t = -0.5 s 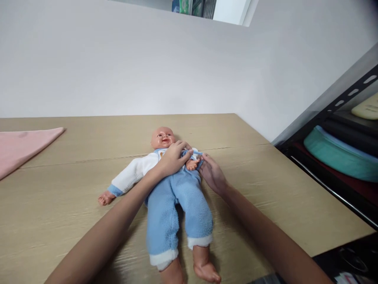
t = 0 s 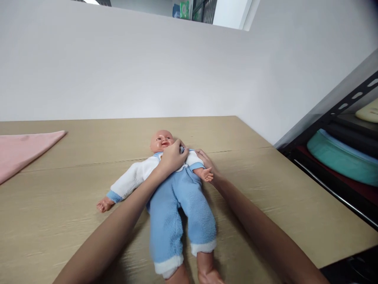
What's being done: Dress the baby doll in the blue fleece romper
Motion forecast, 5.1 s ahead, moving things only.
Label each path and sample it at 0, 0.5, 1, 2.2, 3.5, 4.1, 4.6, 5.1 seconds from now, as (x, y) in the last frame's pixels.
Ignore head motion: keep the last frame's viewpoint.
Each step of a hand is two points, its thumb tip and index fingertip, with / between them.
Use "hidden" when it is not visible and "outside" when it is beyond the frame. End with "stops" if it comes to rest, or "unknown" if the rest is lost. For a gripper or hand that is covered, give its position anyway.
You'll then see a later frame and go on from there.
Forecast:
baby doll: (172, 172) (171, 171) (171, 171) (171, 173) (171, 172) (167, 170) (159, 168) (145, 166)
blue fleece romper: (179, 194) (179, 193) (179, 194) (178, 194) (177, 194) (175, 193) (157, 207) (128, 205)
left hand: (186, 149)/(185, 150) (178, 152)/(181, 147) (181, 150)/(180, 147) (148, 180)/(147, 184) (175, 165)/(176, 163) (200, 159)/(197, 153) (166, 126)/(167, 133) unknown

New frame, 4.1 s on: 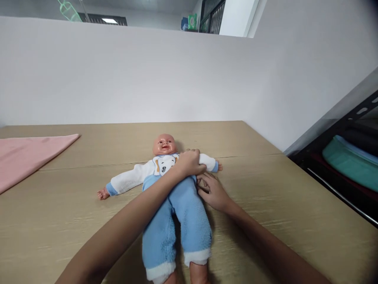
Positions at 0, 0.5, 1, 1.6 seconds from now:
baby doll: (169, 174) (160, 171) (147, 168) (135, 166)
blue fleece romper: (175, 197) (156, 210) (127, 206) (112, 206)
left hand: (203, 164)/(199, 158) (167, 130)/(169, 137) unknown
right hand: (200, 189)/(197, 185) (175, 183)/(177, 179) (150, 180)/(157, 174) (143, 189)/(152, 183)

